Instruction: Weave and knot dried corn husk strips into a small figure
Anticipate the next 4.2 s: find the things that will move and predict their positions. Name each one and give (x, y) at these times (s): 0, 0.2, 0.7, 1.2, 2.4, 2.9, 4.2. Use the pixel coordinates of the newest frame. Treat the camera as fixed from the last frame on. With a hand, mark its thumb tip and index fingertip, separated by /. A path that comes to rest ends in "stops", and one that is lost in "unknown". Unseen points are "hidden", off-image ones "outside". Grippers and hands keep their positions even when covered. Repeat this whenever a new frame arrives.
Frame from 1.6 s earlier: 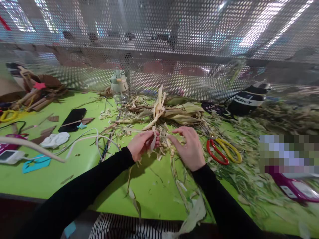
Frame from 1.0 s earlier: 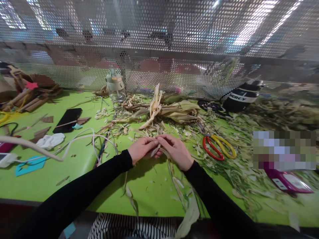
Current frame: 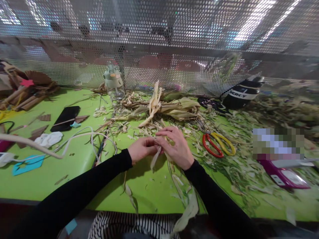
knotted pale corn husk strips: (159, 149) (161, 152) (157, 140) (156, 140) (158, 143) (155, 142) (156, 140)
left hand: (162, 148)/(163, 147) (165, 152)/(165, 153) (160, 136)/(158, 138) (156, 136)/(158, 138) (162, 145)/(160, 147) (159, 135)/(157, 138) (160, 139)/(156, 138)
right hand: (159, 137)/(158, 136) (157, 139)/(157, 141) (160, 138)/(163, 142) (153, 145)/(160, 155) (162, 137)/(160, 142) (157, 140)/(161, 146) (159, 140)/(159, 139)

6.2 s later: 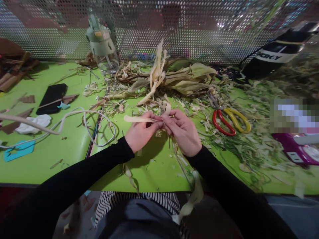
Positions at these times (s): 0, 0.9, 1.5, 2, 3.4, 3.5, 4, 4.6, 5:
knotted pale corn husk strips: (161, 120) (162, 120) (162, 122) (160, 120) (160, 120) (160, 121) (151, 116) (158, 115) (157, 121)
left hand: (163, 122)/(159, 123) (163, 121)/(163, 123) (159, 124)/(161, 124) (162, 122)/(159, 124) (160, 119)/(157, 121) (159, 119)/(157, 122) (158, 115)/(160, 117) (159, 117)/(155, 115) (159, 125)/(157, 124)
right hand: (163, 115)/(164, 120) (165, 114)/(162, 115) (166, 113)/(162, 117) (162, 119)/(163, 119) (166, 114)/(165, 114) (166, 116)/(167, 114) (152, 132)/(148, 131) (160, 118)/(160, 120) (157, 124)/(157, 126)

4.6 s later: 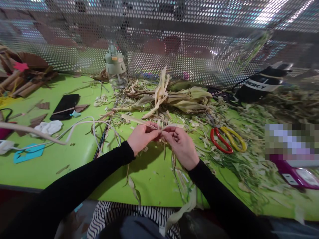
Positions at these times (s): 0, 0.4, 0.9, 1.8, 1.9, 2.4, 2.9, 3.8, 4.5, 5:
knotted pale corn husk strips: (161, 129) (160, 134) (164, 133) (161, 131) (162, 132) (165, 139) (165, 142) (164, 146) (166, 147) (164, 150)
left hand: (162, 131)/(158, 129) (162, 139)/(160, 137) (166, 138)/(165, 140) (170, 134)/(168, 144) (170, 135)/(169, 145) (173, 145)/(165, 155) (172, 145)/(167, 152) (169, 149)/(167, 150) (166, 160)/(168, 152) (163, 161)/(168, 154)
right hand: (163, 132)/(163, 134) (160, 137)/(159, 139) (173, 127)/(168, 138) (166, 138)/(161, 138) (166, 136)/(162, 136) (166, 137)/(165, 136) (167, 140)/(165, 138) (169, 146)/(164, 145) (168, 150)/(168, 152) (169, 154)/(169, 155)

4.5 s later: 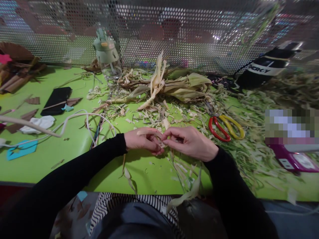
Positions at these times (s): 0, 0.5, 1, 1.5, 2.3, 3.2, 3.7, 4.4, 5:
knotted pale corn husk strips: (162, 137) (161, 140) (160, 138) (163, 136) (160, 123) (158, 125) (164, 127) (163, 127) (161, 126)
left hand: (162, 150)/(164, 142) (160, 151)/(165, 144) (166, 145)/(162, 143) (163, 141)/(163, 139) (161, 123)/(157, 120) (162, 122)/(162, 119) (162, 121)/(162, 126) (163, 127)/(160, 123) (159, 128)/(161, 123)
right hand: (164, 140)/(165, 142) (165, 144)/(166, 145) (162, 142)/(164, 142) (166, 132)/(165, 131) (159, 130)/(163, 134) (161, 148)/(164, 151) (166, 125)/(163, 124) (158, 138)/(164, 145) (160, 130)/(164, 133)

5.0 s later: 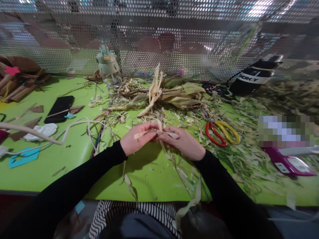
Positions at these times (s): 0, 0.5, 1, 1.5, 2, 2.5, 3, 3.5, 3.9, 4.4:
knotted pale corn husk strips: (159, 132) (161, 132) (161, 136) (161, 136) (162, 132) (166, 138) (158, 132) (161, 131) (163, 134) (163, 134)
left hand: (158, 134)/(159, 130) (158, 134)/(155, 133) (160, 137)/(159, 136) (161, 136)/(157, 136) (159, 129)/(155, 130) (167, 143)/(161, 138) (161, 132)/(157, 129) (161, 131)/(155, 129) (163, 135)/(160, 132) (164, 138)/(159, 133)
right hand: (159, 136)/(162, 139) (163, 129)/(164, 134) (164, 129)/(165, 134) (163, 128)/(165, 133) (166, 126)/(167, 129) (168, 126)/(170, 128) (160, 137)/(163, 140) (167, 131)/(167, 136) (168, 130)/(167, 130) (166, 132)/(166, 137)

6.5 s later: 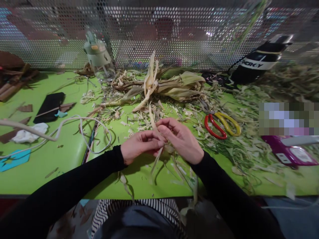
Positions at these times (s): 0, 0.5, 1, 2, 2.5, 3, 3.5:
knotted pale corn husk strips: (161, 141) (161, 136) (157, 134) (157, 130) (157, 130) (156, 130) (160, 130)
left hand: (165, 143)/(161, 143) (160, 131)/(156, 132) (158, 130)/(154, 130) (161, 135)/(156, 129) (159, 130)/(154, 127) (157, 131)/(154, 129) (157, 133)/(156, 128)
right hand: (160, 126)/(157, 128) (164, 128)/(166, 137) (157, 133)/(159, 136) (161, 130)/(162, 133) (162, 129)/(161, 133) (161, 130)/(158, 128) (165, 127)/(168, 117)

